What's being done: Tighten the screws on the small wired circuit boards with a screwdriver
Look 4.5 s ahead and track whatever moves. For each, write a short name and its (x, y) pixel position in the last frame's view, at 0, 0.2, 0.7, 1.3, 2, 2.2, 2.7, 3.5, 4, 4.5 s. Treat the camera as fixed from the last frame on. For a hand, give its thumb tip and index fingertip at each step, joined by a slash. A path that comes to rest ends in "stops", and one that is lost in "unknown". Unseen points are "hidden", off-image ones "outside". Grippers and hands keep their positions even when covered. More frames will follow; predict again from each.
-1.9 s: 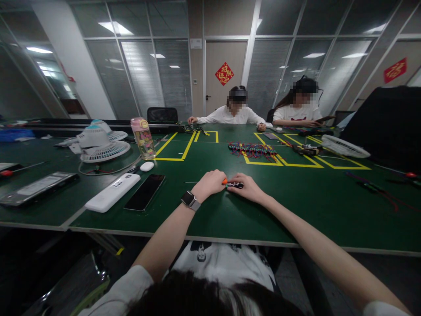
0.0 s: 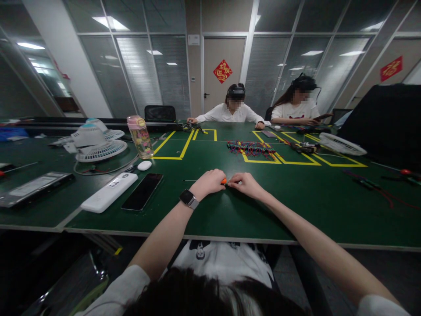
orange and black screwdriver: (224, 182) (222, 181) (218, 176) (221, 178) (224, 176) (226, 177) (229, 180) (232, 183) stops
small wired circuit board: (229, 184) (229, 184) (227, 188) (228, 185) (238, 183) (267, 181) (341, 184) (355, 180) (352, 181) (355, 184)
left hand: (224, 188)/(223, 182) (225, 189)/(222, 183) (222, 188)/(221, 178) (223, 187)/(221, 183) (226, 181)/(225, 179) (227, 181)/(226, 180) (230, 183)/(229, 183) (233, 185)/(232, 186) stops
right hand: (228, 184)/(227, 188) (228, 184)/(227, 187) (236, 174)/(234, 176) (230, 182)/(228, 185) (239, 185)/(240, 184) (269, 183)/(269, 183) (340, 183)/(347, 186) (353, 180)/(364, 183) (349, 180)/(362, 183) (309, 155)/(312, 153)

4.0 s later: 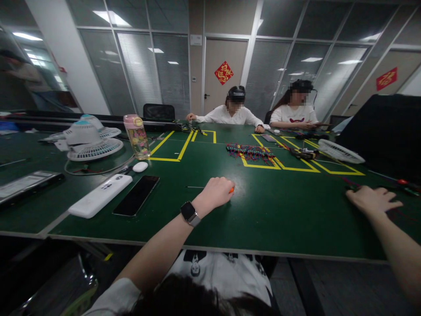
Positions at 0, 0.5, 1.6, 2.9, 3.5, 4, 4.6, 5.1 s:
orange and black screwdriver: (232, 190) (232, 190) (236, 198) (239, 204) (240, 206) (240, 206) (242, 206) (224, 188)
small wired circuit board: hidden hidden hidden (214, 155) (215, 156) (212, 155) (213, 160) (220, 190)
left hand: (233, 192)/(230, 192) (234, 193)/(231, 193) (240, 198)/(233, 198) (242, 206)/(236, 203) (242, 206)/(237, 204) (243, 207)/(239, 204) (244, 208)/(239, 204) (252, 211)/(241, 204)
right hand: (348, 189)/(361, 192) (309, 162)/(312, 160) unknown

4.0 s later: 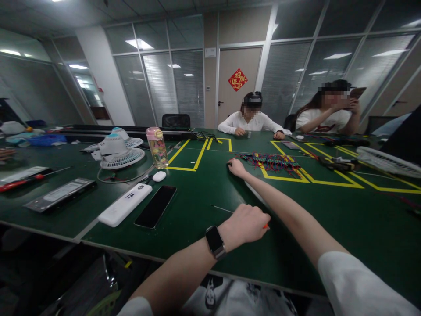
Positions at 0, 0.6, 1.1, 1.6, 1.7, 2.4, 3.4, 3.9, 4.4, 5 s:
orange and black screwdriver: (265, 226) (266, 226) (244, 203) (245, 199) (246, 200) (248, 208) (271, 191) (266, 193) (264, 193) (260, 191)
small wired circuit board: (229, 164) (230, 170) (240, 206) hidden hidden hidden (245, 216) stops
left hand: (269, 228)/(263, 224) (269, 229)/(263, 224) (281, 234)/(265, 224) (274, 236)/(263, 226) (274, 236)/(262, 226) (275, 260)/(264, 248) (241, 220)/(242, 215) stops
right hand: (229, 166)/(224, 165) (236, 174)/(231, 170) (254, 207)/(248, 209) unknown

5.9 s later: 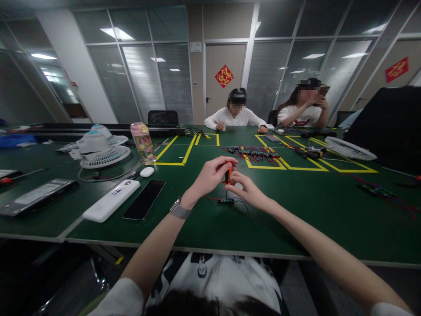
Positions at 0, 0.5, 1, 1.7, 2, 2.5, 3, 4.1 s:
small wired circuit board: (226, 201) (223, 202) (223, 202) (224, 201) (224, 201) (225, 201) (224, 200) (224, 192)
left hand: (232, 164)/(239, 164) (235, 171)/(241, 172) (237, 170)/(241, 171) (228, 163)/(232, 161) (229, 166)/(231, 164) (230, 167)/(232, 162) (228, 164)/(233, 159) (225, 163)/(227, 157)
right hand: (225, 189)/(226, 189) (228, 203)/(228, 201) (228, 202)/(227, 202) (231, 199)/(226, 201) (229, 200)/(226, 199) (232, 200)/(228, 202) (229, 202)/(227, 200) (230, 194)/(227, 192)

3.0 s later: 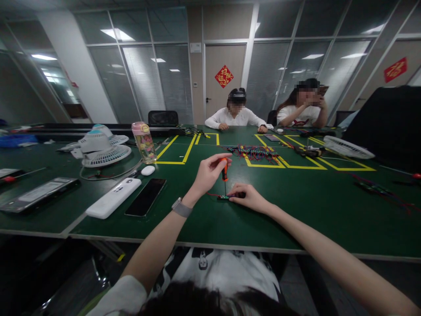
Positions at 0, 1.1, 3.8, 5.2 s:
orange and black screwdriver: (225, 176) (221, 172) (224, 169) (221, 168)
small wired circuit board: (224, 197) (224, 190) (231, 185) (224, 189)
left hand: (228, 161)/(232, 156) (225, 161)/(227, 155) (221, 158)/(224, 150) (220, 158)/(225, 148)
right hand: (229, 199)/(227, 198) (229, 191)/(227, 190) (273, 207)/(250, 208) (229, 192)/(224, 188)

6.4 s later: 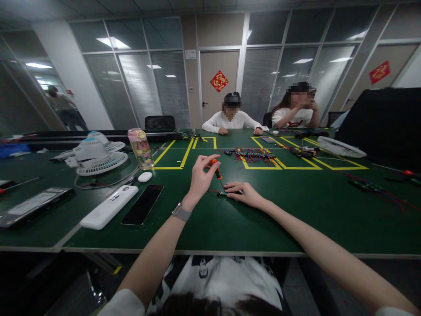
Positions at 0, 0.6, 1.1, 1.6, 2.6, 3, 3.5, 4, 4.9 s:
left hand: (218, 163)/(220, 156) (219, 162)/(221, 158) (219, 163)/(220, 154) (222, 166)/(225, 156) (227, 166)/(230, 159) (222, 164)/(224, 156) (218, 163)/(221, 155) (222, 164)/(225, 155) (226, 165)/(229, 159)

